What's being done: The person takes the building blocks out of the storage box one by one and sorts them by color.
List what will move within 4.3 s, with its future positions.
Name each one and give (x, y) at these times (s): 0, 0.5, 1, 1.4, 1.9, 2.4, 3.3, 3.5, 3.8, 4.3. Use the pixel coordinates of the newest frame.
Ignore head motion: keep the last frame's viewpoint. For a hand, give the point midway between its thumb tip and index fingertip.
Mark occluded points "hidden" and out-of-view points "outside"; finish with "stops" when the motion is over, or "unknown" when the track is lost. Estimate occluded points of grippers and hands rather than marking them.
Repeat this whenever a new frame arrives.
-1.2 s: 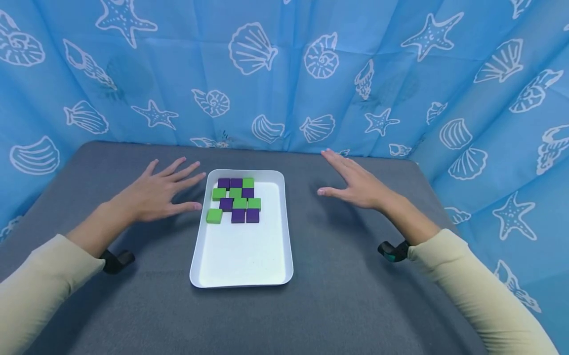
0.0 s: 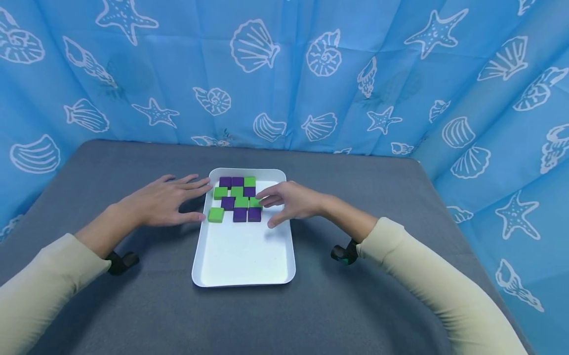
purple block: (254, 214) (250, 216) (246, 219) (245, 220) (259, 206) (298, 180) (312, 184) stops
right hand: (267, 213) (259, 215) (253, 215) (253, 216) (266, 202) (306, 177) (321, 182) (320, 182) (316, 176) (286, 178)

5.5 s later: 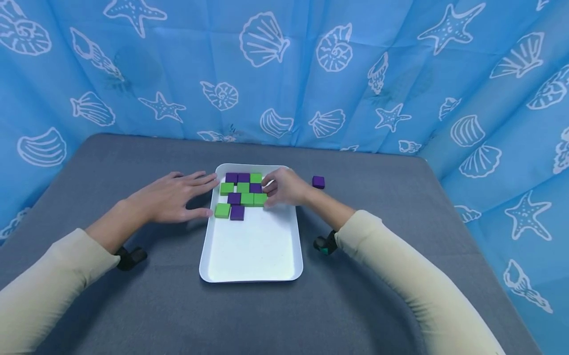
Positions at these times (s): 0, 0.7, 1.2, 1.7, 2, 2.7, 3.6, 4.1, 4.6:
green block: (260, 199) (269, 195) (291, 187) (319, 193) (321, 204) stops
right hand: (268, 197) (277, 190) (300, 183) (327, 190) (330, 201) (329, 203) (284, 181) (265, 186) (264, 188)

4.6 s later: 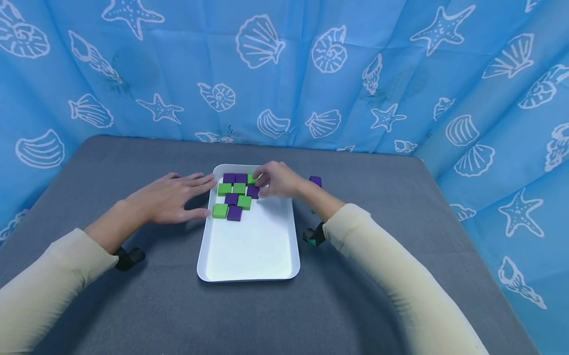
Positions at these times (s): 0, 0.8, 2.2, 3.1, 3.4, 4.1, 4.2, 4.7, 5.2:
purple block: (253, 191) (252, 192) (291, 175) (334, 184) stops
right hand: (261, 188) (259, 191) (299, 175) (342, 182) (343, 183) (335, 174) (331, 172) (294, 170) (263, 190)

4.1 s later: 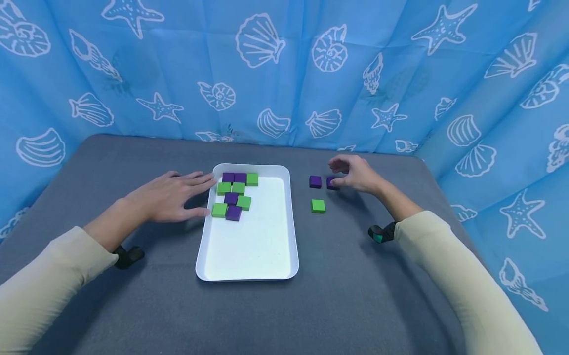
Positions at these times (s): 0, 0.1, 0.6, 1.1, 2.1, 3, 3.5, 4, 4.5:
green block: (244, 202) (244, 202) (244, 202) (244, 202) (244, 201) (257, 199) (293, 193) (328, 196) (337, 207)
right hand: (335, 174) (331, 172) (294, 170) (262, 189) (249, 201) (262, 196) (297, 193) (333, 195) (343, 208)

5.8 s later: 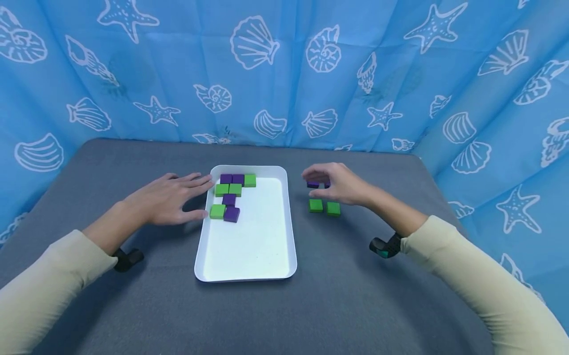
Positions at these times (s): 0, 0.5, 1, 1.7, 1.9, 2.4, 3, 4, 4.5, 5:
purple block: (232, 214) (232, 214) (232, 214) (230, 214) (230, 214) (237, 211) (282, 192) (346, 182) stops
right hand: (311, 187) (266, 195) (242, 210) (237, 214) (237, 214) (245, 209) (288, 192) (354, 179) (356, 184) (341, 167)

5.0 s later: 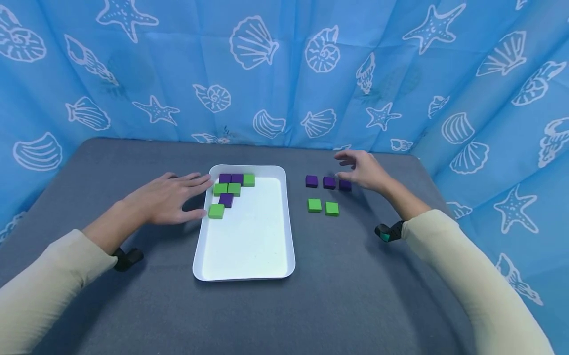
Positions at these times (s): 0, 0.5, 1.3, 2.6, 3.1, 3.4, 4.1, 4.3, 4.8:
green block: (249, 179) (249, 179) (249, 179) (247, 182) (247, 184) (247, 185) (282, 183) (303, 186) (336, 194)
right hand: (340, 167) (296, 164) (257, 179) (255, 179) (254, 184) (255, 183) (288, 183) (310, 187) (344, 193)

